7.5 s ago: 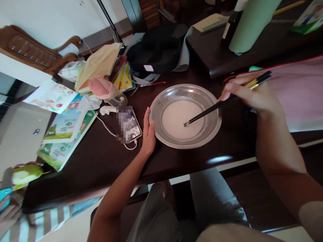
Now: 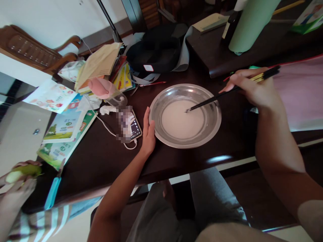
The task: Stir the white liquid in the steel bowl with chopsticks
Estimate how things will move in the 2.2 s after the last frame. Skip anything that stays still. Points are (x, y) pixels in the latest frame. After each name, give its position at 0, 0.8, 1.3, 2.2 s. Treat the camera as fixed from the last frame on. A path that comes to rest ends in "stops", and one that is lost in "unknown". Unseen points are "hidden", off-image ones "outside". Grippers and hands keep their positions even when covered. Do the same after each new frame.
pair of black chopsticks with gold bands: hidden (228, 93) (235, 90) hidden

